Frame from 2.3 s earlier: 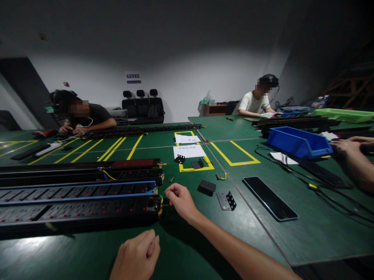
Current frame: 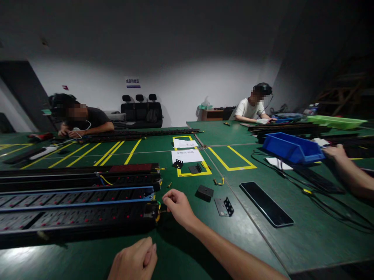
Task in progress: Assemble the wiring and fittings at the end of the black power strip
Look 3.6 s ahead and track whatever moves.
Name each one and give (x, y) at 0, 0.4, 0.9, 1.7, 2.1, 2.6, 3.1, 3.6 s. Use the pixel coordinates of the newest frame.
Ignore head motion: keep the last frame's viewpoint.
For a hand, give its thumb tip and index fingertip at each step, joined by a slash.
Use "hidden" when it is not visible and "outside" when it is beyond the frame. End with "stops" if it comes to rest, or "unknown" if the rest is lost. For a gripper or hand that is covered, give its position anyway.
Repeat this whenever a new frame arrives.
left hand: (150, 247)/(145, 265) (150, 246)/(145, 265) (150, 246)/(145, 265) (148, 248)/(143, 266) (148, 247)/(145, 266) (148, 248)/(144, 267) (147, 252)/(147, 269) (147, 253)/(146, 269)

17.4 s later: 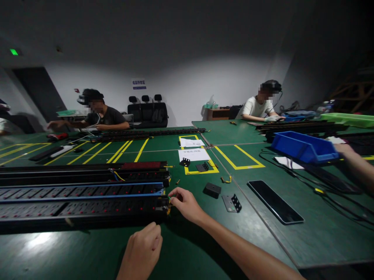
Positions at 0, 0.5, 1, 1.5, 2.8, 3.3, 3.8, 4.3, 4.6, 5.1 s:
left hand: (153, 234)/(154, 247) (153, 233)/(153, 247) (153, 234)/(153, 247) (152, 234)/(153, 248) (151, 240)/(153, 249) (151, 244)/(156, 249) (151, 244)/(156, 248) (151, 241)/(155, 248) (151, 239)/(154, 249) (151, 237)/(153, 249)

